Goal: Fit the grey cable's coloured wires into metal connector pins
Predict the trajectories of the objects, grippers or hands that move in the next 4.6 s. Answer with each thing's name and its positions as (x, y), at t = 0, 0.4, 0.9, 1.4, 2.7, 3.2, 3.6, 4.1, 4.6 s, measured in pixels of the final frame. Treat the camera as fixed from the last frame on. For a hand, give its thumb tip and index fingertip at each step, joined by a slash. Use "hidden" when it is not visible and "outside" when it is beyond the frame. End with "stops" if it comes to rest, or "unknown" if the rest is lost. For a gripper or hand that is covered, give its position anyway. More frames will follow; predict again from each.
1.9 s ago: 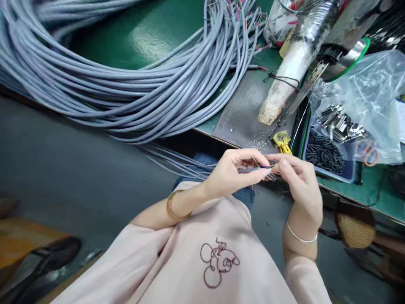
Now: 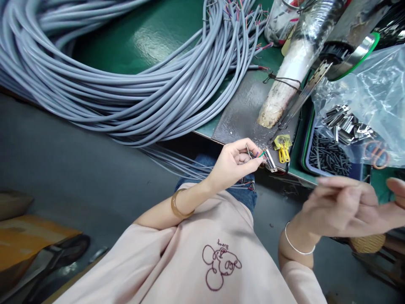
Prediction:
grey cable with coloured wires: (249, 159) (250, 158) (251, 151) (250, 150) (250, 150) (249, 154) (251, 163) (249, 169) (250, 159)
metal multi-pin connector: (270, 160) (270, 156) (272, 149) (273, 146) (273, 146) (271, 152) (276, 166) (274, 160) (270, 162)
left hand: (267, 160)/(257, 159) (267, 157)/(255, 158) (266, 149)/(254, 151) (266, 147)/(258, 151) (265, 146)/(258, 150) (264, 153)/(258, 153) (265, 170)/(267, 163) (270, 166)/(266, 165) (272, 167)/(258, 160)

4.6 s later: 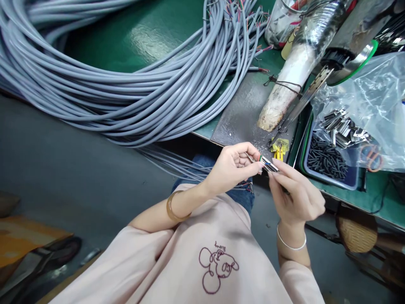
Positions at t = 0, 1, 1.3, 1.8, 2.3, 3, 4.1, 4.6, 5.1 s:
grey cable with coloured wires: (249, 162) (249, 155) (250, 154) (250, 154) (250, 153) (250, 154) (252, 163) (247, 168) (248, 160)
metal multi-pin connector: (270, 165) (268, 149) (269, 148) (272, 148) (270, 146) (272, 147) (275, 163) (268, 164) (270, 161)
left hand: (271, 170)/(258, 163) (263, 150)/(254, 153) (263, 151)/(255, 154) (266, 150)/(257, 153) (265, 148)/(257, 151) (264, 151)/(258, 153) (268, 166)/(262, 163) (268, 173)/(262, 169) (265, 160)/(256, 159)
right hand: (270, 174)/(271, 176) (270, 162)/(274, 166) (272, 160)/(275, 165) (272, 159)/(276, 162) (272, 157)/(275, 159) (270, 157)/(274, 160) unknown

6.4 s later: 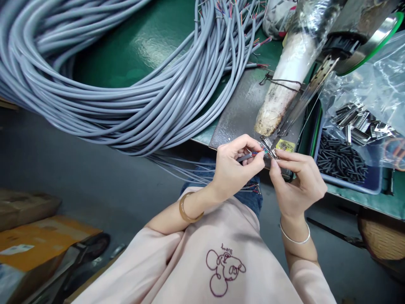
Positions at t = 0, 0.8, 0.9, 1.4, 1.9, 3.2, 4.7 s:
grey cable with coloured wires: (246, 157) (246, 156) (246, 156) (246, 161) (244, 176) (247, 166) (245, 159)
metal multi-pin connector: (269, 149) (270, 148) (271, 148) (270, 153) (268, 169) (268, 174) (269, 146)
left hand: (263, 154)/(260, 157) (263, 153)/(259, 157) (264, 153)/(261, 155) (262, 160)/(260, 159) (258, 185)/(255, 181) (267, 170)/(258, 169) (263, 154)/(265, 156)
right hand: (273, 161)/(274, 165) (273, 160)/(274, 165) (273, 159)/(274, 162) (272, 166)/(275, 172) (278, 176)/(282, 183) (318, 184)/(330, 183) (272, 158)/(274, 161)

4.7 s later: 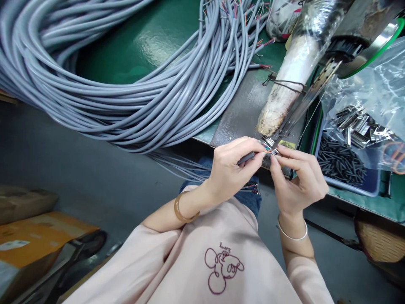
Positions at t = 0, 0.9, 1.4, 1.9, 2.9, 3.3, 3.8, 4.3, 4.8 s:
grey cable with coloured wires: (247, 158) (249, 161) (244, 163) (249, 160) (246, 165) (252, 177) (242, 198) (246, 182) (252, 179)
metal multi-pin connector: (270, 146) (269, 159) (267, 153) (268, 146) (270, 158) (283, 184) (267, 214) (271, 184) (270, 185)
left hand: (264, 154)/(266, 156) (264, 163)/(259, 163) (260, 159)/(263, 164) (262, 152)/(267, 156) (265, 162)/(265, 166) (266, 184)/(263, 169) (259, 206)/(256, 207) (265, 182)/(264, 178) (274, 184)/(267, 181)
right hand: (273, 158)/(275, 161) (309, 179)/(331, 178) (271, 166)/(274, 171) (272, 161)/(275, 167) (271, 169)/(276, 173) (289, 170)/(296, 175) unknown

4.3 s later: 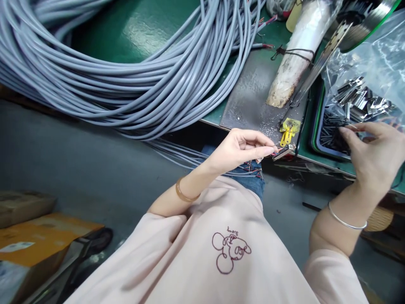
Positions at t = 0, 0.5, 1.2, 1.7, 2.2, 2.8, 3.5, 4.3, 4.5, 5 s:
grey cable with coloured wires: (259, 155) (264, 153) (263, 152) (263, 152) (262, 155) (259, 141) (260, 131) stops
metal multi-pin connector: (283, 153) (281, 156) (282, 157) (288, 146) (286, 146) (274, 135) (280, 124) stops
small black sleeve tube: hidden (378, 141) (285, 148) (280, 143) hidden hidden hidden hidden hidden hidden
left hand: (279, 150)/(275, 150) (285, 154)/(278, 154) (283, 156)/(278, 154) (284, 148)/(274, 151) (281, 157)/(285, 160) (275, 141)/(266, 144) (272, 129)/(268, 132) (274, 129)/(267, 131) (276, 128)/(268, 130) (274, 132)/(267, 131)

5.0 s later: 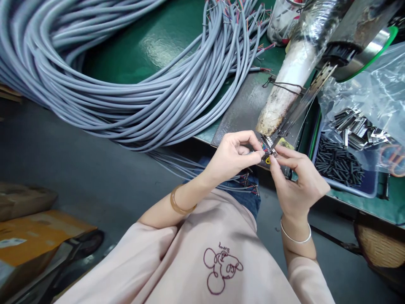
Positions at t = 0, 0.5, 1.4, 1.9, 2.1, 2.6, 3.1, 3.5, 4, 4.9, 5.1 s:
grey cable with coloured wires: (251, 153) (251, 152) (252, 149) (252, 153) (252, 150) (252, 153) (249, 163) (244, 173) (248, 157) (251, 152) (252, 154)
metal multi-pin connector: (269, 147) (269, 147) (271, 146) (270, 148) (269, 145) (269, 148) (269, 154) (267, 162) (264, 155) (267, 148) (267, 149)
left hand: (263, 158)/(257, 155) (263, 159)/(257, 157) (264, 155)/(259, 152) (262, 158)/(258, 156) (263, 156)/(259, 154) (262, 158)/(259, 156) (262, 164)/(260, 165) (262, 173)/(258, 169) (263, 160)/(252, 161) (264, 152)/(255, 153) (263, 155)/(255, 155)
right hand: (272, 160)/(273, 163) (299, 175)/(308, 172) (274, 157)/(275, 158) (272, 161)/(275, 163) (272, 158)/(274, 158) (271, 162)/(275, 167) (272, 167)/(274, 172) (271, 173)/(273, 180) (310, 180)/(335, 180) (270, 162)/(273, 168) (270, 164)/(272, 168)

